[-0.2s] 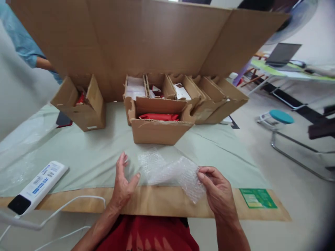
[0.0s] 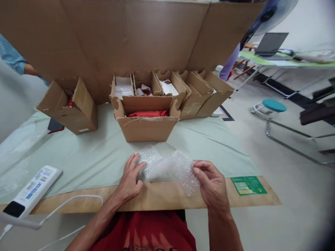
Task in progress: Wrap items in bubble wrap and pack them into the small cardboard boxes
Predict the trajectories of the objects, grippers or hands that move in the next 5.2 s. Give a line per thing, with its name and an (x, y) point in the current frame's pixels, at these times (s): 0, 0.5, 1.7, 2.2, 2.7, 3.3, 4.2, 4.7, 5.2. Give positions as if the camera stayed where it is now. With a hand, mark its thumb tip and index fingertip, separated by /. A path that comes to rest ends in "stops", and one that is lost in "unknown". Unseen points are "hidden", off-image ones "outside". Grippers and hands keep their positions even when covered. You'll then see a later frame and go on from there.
clear bubble wrap sheet: (167, 168) (178, 162) (154, 160) (150, 157) (151, 156) (155, 161) (149, 163) (146, 166) (144, 166)
left hand: (136, 180)/(145, 164) (142, 166)/(143, 160) (135, 167)/(134, 166) (141, 169)/(143, 157) (141, 168)/(143, 157) (138, 161)/(142, 165) (113, 153)/(111, 153) (116, 154)/(100, 140) (106, 165)/(104, 151)
right hand: (194, 166)/(195, 166) (216, 165)/(221, 156) (187, 150)/(186, 143) (171, 165)/(167, 157) (174, 158)/(170, 160) (175, 156)/(174, 160) (187, 148)/(189, 150) (182, 150)/(183, 142) (178, 153)/(180, 142)

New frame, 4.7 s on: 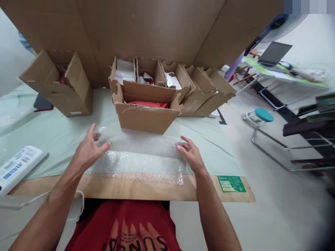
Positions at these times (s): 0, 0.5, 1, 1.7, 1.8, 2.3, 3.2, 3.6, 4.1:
left hand: (110, 141)/(94, 124) (99, 151)/(98, 137) (129, 158)/(130, 145) (124, 157)/(122, 144) (119, 159)/(115, 146) (135, 179)/(137, 162) (106, 162)/(111, 157) (109, 147)/(103, 134) (104, 149)/(101, 145)
right hand: (178, 144)/(179, 137) (173, 147)/(177, 137) (150, 154)/(150, 140) (160, 157)/(158, 147) (173, 160)/(172, 152) (166, 177)/(159, 173) (179, 163)/(178, 162) (176, 158)/(177, 155) (172, 152)/(174, 149)

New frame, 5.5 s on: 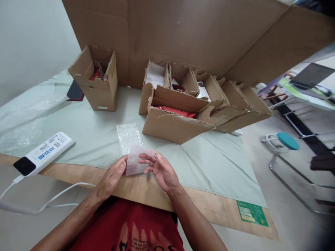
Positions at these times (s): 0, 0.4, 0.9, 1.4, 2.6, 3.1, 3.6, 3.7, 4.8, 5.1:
clear bubble wrap sheet: (133, 150) (131, 147) (131, 147) (132, 149) (132, 154) (132, 152) (132, 162) (137, 169) (194, 147) (229, 114)
left hand: (128, 163)/(135, 156) (125, 162)/(123, 148) (125, 161)/(124, 149) (126, 168)/(128, 167) (124, 160)/(126, 155) (120, 157)/(115, 147) (135, 164)/(135, 154) (141, 171)/(142, 163) (151, 139)/(159, 125) (153, 118)/(161, 115)
right hand: (155, 154)/(146, 154) (140, 154)/(141, 142) (143, 171)/(136, 164) (141, 166)/(137, 159) (141, 159)/(137, 153) (139, 158)/(135, 151) (141, 165)/(141, 157) (139, 171)/(139, 153) (198, 149)/(197, 150) (238, 115)/(235, 114)

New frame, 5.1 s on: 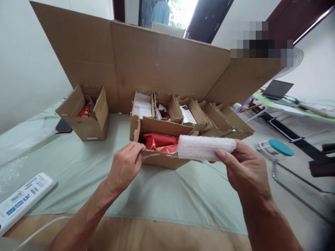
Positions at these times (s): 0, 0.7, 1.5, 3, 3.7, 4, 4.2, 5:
clear bubble wrap sheet: (205, 149) (147, 137) (144, 143) (134, 187) (146, 148) (149, 140) (148, 141) (146, 137)
open cardboard box with red packets: (163, 146) (165, 148) (163, 147) (164, 189) (168, 154) stops
left hand: (138, 152)/(146, 148) (134, 161)/(145, 157) (134, 157)/(138, 145) (136, 202)/(132, 190) (144, 162)/(142, 151) (144, 162)/(142, 145) (143, 164)/(139, 148) (142, 185)/(143, 169)
right hand: (214, 149)/(212, 145) (150, 133)/(152, 131) (161, 136)/(159, 136) (186, 206)/(185, 191) (182, 173)/(185, 161) (188, 169)/(189, 160) (217, 166)/(219, 154) (154, 135)/(151, 139)

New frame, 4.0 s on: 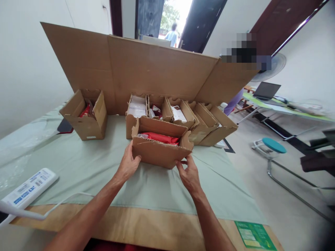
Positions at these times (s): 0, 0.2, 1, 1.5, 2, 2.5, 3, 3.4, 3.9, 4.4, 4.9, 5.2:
clear bubble wrap sheet: (143, 137) (143, 137) (141, 133) (165, 192) (154, 180) (154, 180) (150, 184) (144, 191) (159, 204) (164, 186) (144, 179) (143, 177)
left hand: (140, 155)/(138, 141) (138, 158)/(135, 144) (137, 176)/(139, 162) (136, 171)/(138, 162) (143, 158)/(135, 144) (139, 171)/(133, 152) (142, 177)/(142, 169) (122, 175)/(120, 160) (129, 178)/(133, 175) (120, 179)/(119, 181) (117, 170)/(113, 177) (113, 168)/(108, 178)
right hand: (178, 160)/(179, 152) (200, 153)/(202, 143) (147, 130)/(144, 134) (179, 186)/(183, 189) (174, 164)/(174, 157) (172, 175)/(170, 169) (158, 184)/(161, 173) (154, 184)/(152, 178) (177, 198)/(173, 193) (199, 177)/(199, 174) (167, 184)/(166, 174) (168, 180)/(165, 179)

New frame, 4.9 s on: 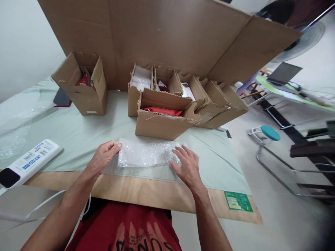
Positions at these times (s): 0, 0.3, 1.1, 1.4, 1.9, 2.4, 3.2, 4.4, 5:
clear bubble wrap sheet: (149, 154) (148, 152) (154, 160) (155, 160) (156, 162) (152, 161) (149, 161) stops
left hand: (122, 144)/(118, 151) (119, 143)/(114, 151) (116, 154)/(116, 143) (123, 153)/(127, 138) (130, 147)/(133, 147) (121, 142)/(121, 138) (119, 146)/(121, 145) (123, 154)/(119, 142) (141, 161)/(141, 148)
right hand: (171, 159)/(170, 151) (171, 156)/(167, 155) (183, 144)/(183, 151) (181, 142)/(184, 152) (178, 153)/(181, 157) (183, 146)/(184, 140) (181, 154)/(186, 145) (173, 161)/(177, 151) (156, 163)/(157, 151)

